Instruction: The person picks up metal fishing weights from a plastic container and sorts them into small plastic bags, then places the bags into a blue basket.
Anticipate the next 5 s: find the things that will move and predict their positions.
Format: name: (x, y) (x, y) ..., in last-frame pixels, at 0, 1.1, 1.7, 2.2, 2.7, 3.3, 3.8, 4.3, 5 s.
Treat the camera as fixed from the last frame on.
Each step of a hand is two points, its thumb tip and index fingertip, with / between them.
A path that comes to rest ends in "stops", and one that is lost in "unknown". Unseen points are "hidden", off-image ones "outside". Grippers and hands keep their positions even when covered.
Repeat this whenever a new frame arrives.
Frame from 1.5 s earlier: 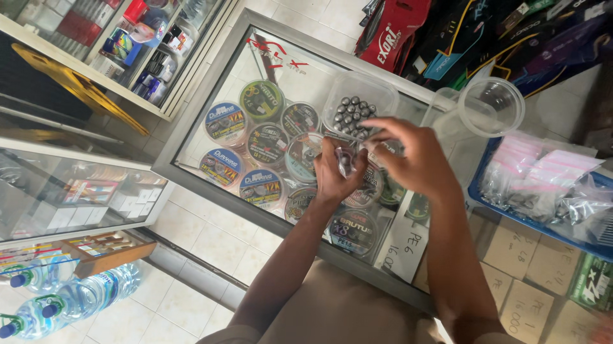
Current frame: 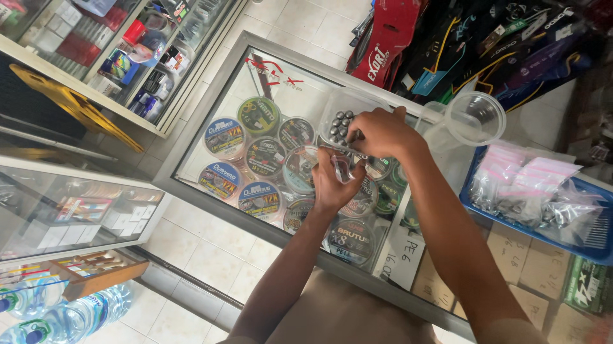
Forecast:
handful of metal fishing weights: (356, 137) (361, 151) (349, 172) (348, 177) hidden hidden hidden hidden hidden
handful of metal fishing weights: hidden hidden hidden hidden hidden hidden hidden (360, 139) (348, 171)
right hand: (353, 142)/(350, 144) (361, 163)/(362, 123) (351, 181)/(334, 150) (350, 187)/(327, 151) (387, 146)/(380, 121) (369, 128)/(360, 126) (361, 129)/(358, 121) (367, 136)/(364, 115) (352, 176)/(340, 155)

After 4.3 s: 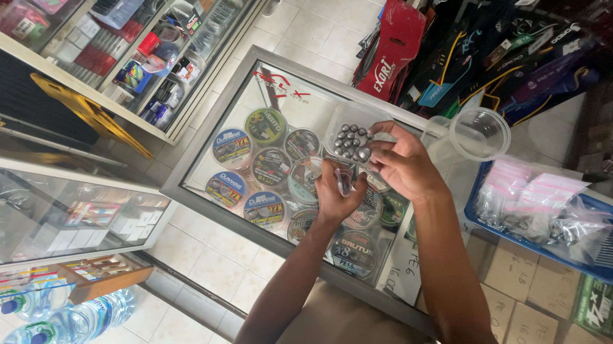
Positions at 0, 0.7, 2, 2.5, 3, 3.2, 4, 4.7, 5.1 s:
small clear zip bag: (345, 181) (344, 183) (368, 187) (384, 173) (395, 174) (400, 176) (420, 189) (434, 194) (435, 194)
handful of metal fishing weights: (364, 153) (351, 184) hidden hidden hidden hidden hidden hidden hidden
left hand: (363, 176)/(345, 174) (361, 181)/(342, 175) (351, 182)/(358, 167) (363, 172)/(374, 168) (391, 184)/(387, 165) (393, 179)/(396, 165) (421, 202)/(415, 179) (409, 187)/(413, 178) (427, 204)/(426, 178)
right hand: (371, 151)/(368, 129) (355, 189)/(343, 168) (380, 174)/(374, 169) (404, 161)/(400, 153) (416, 162)/(412, 158) (423, 165)/(419, 161) (441, 174)/(437, 169) (476, 204)/(471, 193) (482, 193)/(474, 175)

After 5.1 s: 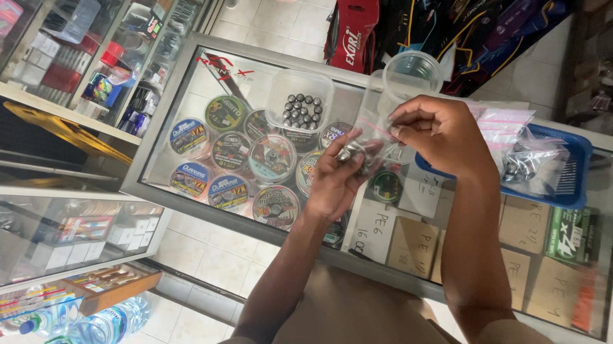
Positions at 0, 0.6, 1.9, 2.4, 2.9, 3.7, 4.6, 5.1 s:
small clear zip bag: (364, 143) (362, 142) (351, 141) (352, 144) (353, 147) (370, 156) (432, 172) (547, 196)
left hand: (360, 155)/(358, 130) (360, 149)/(354, 134) (361, 146)/(346, 140) (365, 149)/(349, 141) (363, 150)/(352, 142) (357, 145)/(359, 144) (446, 184)/(441, 169) (548, 204)/(547, 195)
right hand: (403, 132)/(392, 116) (393, 149)/(383, 114) (378, 156)/(367, 114) (376, 148)/(369, 106) (378, 147)/(371, 107) (376, 143)/(372, 107) (467, 171)/(461, 161) (584, 197)/(582, 186)

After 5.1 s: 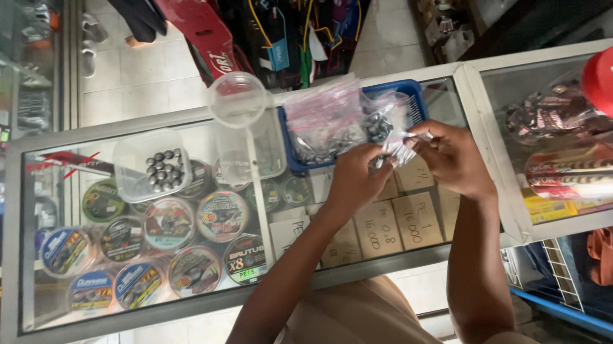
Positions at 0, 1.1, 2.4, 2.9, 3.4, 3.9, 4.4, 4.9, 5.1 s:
small clear zip bag: (397, 149) (388, 119) (383, 118) (384, 123) stops
small clear zip bag: hidden hidden hidden hidden hidden (264, 183) (159, 214) (165, 205) (175, 207)
left hand: (392, 161)/(390, 152) (379, 126)/(378, 112) (378, 128)/(377, 120) (376, 129)/(375, 120) (364, 115)/(363, 97) (250, 190)/(244, 168) (177, 226)/(160, 215) (164, 213)/(158, 208) (169, 212)/(162, 206)
right hand: (410, 145)/(401, 138) (402, 106)/(403, 94) (404, 98)/(401, 89) (431, 89)/(417, 72) (417, 102)/(411, 88) (274, 174)/(255, 147) (171, 215)/(157, 204) (181, 199)/(164, 199) (182, 200)/(170, 194)

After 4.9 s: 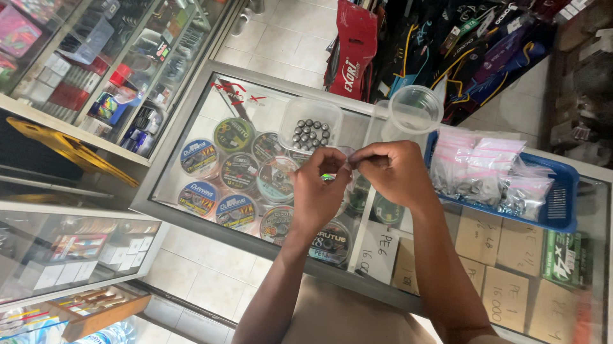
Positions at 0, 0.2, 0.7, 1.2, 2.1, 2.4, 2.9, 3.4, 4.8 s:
small clear zip bag: (349, 162) (352, 167) (354, 166) (350, 179) (337, 182) (334, 183) (328, 185) (304, 178) (306, 181)
left hand: (344, 168)/(342, 162) (346, 169)/(345, 161) (344, 165)/(345, 165) (368, 196)/(350, 135) (352, 185)/(339, 162) (348, 184)/(334, 163) (342, 187)/(330, 170) (322, 175)/(304, 165) (330, 182)/(305, 172)
right hand: (364, 164)/(350, 157) (362, 166)/(353, 155) (361, 163)/(352, 160) (361, 167)/(343, 169) (335, 180)/(333, 183) (332, 184)/(331, 187) (329, 190)/(328, 192) (328, 164)/(321, 148) (319, 157)/(312, 156)

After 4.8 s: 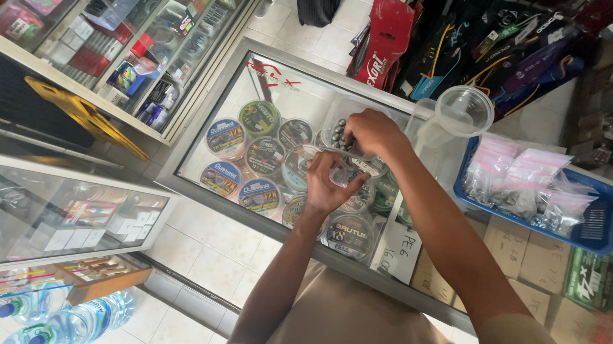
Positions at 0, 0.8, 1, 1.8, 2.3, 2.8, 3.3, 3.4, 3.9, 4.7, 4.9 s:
handful of metal fishing weights: (349, 141) (360, 145) (359, 153) (338, 179) (340, 179) hidden hidden hidden hidden hidden hidden
handful of metal fishing weights: hidden hidden hidden hidden hidden hidden hidden hidden (353, 147) (345, 164) (341, 168)
left hand: (368, 176)/(343, 163) (368, 172)/(342, 159) (366, 170)/(341, 158) (355, 180)/(334, 162) (355, 177)/(332, 165) (357, 170)/(336, 162) (356, 168)/(336, 161) (358, 168)/(337, 162) (358, 169)/(337, 162) stops
right hand: (356, 149)/(348, 148) (366, 146)/(366, 128) (365, 157)/(367, 140) (344, 182)/(333, 168) (345, 179)/(337, 173) (375, 138)/(362, 130) (356, 139)/(351, 131) (353, 141)/(351, 130) (360, 146)/(363, 130) (350, 172)/(354, 147) (347, 177)/(344, 156)

